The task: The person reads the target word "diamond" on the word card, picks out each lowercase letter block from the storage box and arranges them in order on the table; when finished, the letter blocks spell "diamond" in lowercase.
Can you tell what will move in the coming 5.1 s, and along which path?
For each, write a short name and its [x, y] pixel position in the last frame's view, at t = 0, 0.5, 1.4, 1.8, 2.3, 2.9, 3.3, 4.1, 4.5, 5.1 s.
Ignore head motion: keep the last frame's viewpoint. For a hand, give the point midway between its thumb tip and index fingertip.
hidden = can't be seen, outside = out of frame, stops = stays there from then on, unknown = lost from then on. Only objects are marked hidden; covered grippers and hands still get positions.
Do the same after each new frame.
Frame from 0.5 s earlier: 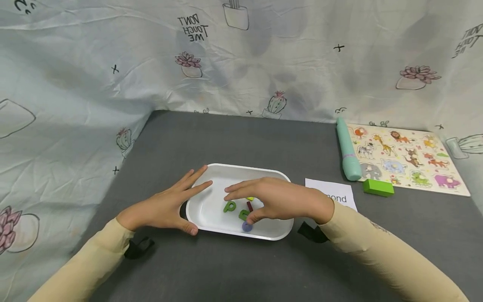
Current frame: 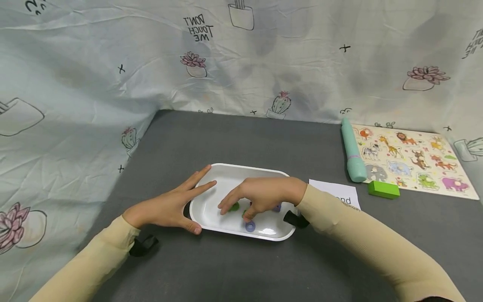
green letter d block: [234, 207] [234, 207] [229, 212] [231, 203] [275, 206] [330, 209] [310, 227] stops
right hand: [231, 221] [227, 217] [224, 217] [226, 211] [276, 203] [328, 214] [310, 230] [307, 226] [299, 210] [255, 219]

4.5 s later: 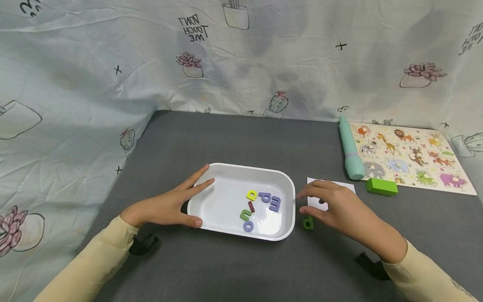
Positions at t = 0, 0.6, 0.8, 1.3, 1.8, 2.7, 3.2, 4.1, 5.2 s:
dark red letter i block: [251, 206] [251, 206] [251, 206] hidden hidden [321, 207] [317, 220] hidden [317, 224]
right hand: [297, 209] [253, 219] [249, 219] [247, 215] [251, 213] [322, 208] [315, 222] [310, 222] [304, 211]

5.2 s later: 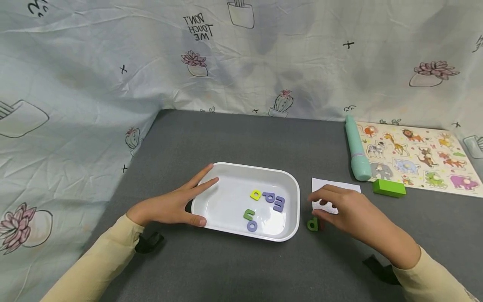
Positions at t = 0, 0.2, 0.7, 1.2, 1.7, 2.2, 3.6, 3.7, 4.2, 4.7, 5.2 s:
yellow letter a block: [256, 195] [256, 195] [256, 195] [256, 195] [254, 196] [265, 192] [330, 226] stops
right hand: [309, 211] [303, 203] [256, 203] [247, 203] [247, 202] [259, 195] [325, 221] [326, 220] [326, 225] [325, 219] [301, 210]

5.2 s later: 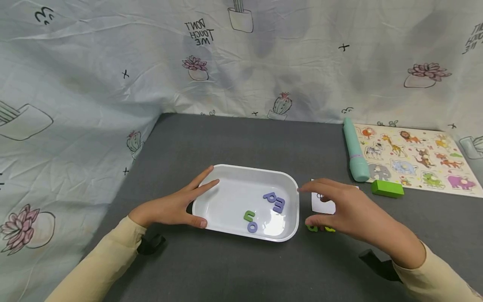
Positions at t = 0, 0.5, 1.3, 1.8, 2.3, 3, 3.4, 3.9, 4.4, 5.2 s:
purple letter m block: [278, 206] [278, 206] hidden hidden [278, 215] [324, 211] [348, 207] [347, 213] [342, 228] [344, 227]
right hand: [300, 210] [266, 210] [264, 203] [265, 199] [265, 210] [312, 200] [337, 202] [340, 212] [336, 225] [338, 217]

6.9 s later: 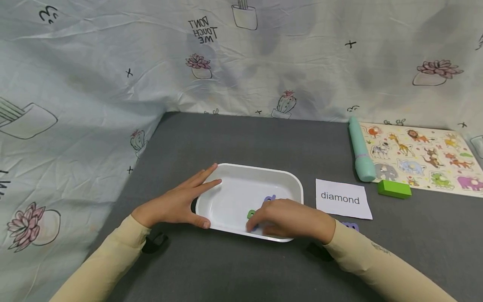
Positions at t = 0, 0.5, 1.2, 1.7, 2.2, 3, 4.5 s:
purple letter o block: [254, 228] [253, 230] [312, 223] [364, 217] [370, 233] [366, 229] [366, 229]
right hand: [255, 234] [249, 236] [311, 220] [363, 220] [367, 229] [358, 219] [248, 224]

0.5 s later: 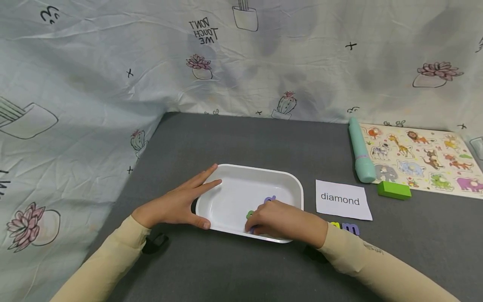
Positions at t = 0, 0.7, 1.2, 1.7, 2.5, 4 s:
purple letter o block: [253, 231] [312, 224] [364, 218] [370, 234] [366, 230] [366, 230]
right hand: [249, 237] [312, 222] [363, 221] [367, 230] [358, 220] [248, 225]

